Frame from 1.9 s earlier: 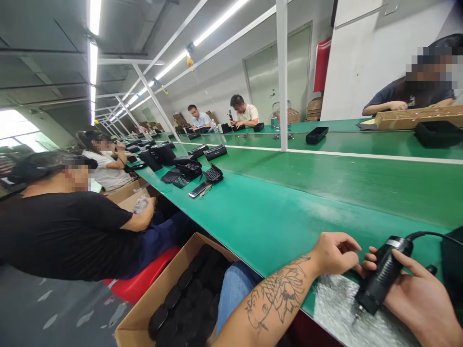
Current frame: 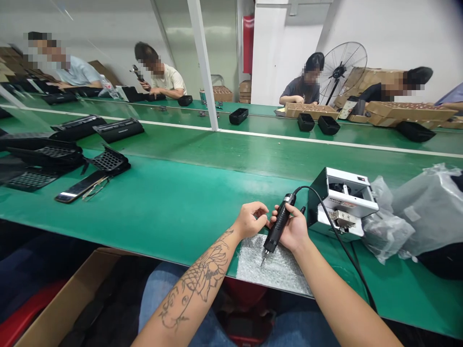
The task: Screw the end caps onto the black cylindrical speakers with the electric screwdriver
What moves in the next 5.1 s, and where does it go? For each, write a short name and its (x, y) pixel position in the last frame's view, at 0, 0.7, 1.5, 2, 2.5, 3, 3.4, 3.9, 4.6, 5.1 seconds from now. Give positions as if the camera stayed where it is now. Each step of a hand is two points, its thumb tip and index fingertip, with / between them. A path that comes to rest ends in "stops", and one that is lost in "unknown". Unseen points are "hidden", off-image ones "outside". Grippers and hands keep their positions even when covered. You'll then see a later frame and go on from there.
left hand: (265, 218)/(268, 215) (256, 204)/(254, 206) (256, 204)/(255, 204) (255, 203)/(255, 203) (258, 213)/(260, 202) (261, 216)/(263, 204) (260, 215)/(262, 204) (260, 212)/(263, 206) stops

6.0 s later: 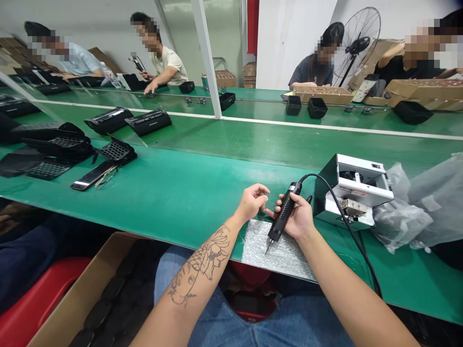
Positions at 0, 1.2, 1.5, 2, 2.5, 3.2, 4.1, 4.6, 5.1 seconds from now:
left hand: (267, 199)/(268, 195) (269, 203)/(270, 199) (268, 202)/(269, 199) (268, 205)/(270, 201) (268, 206)/(270, 202) stops

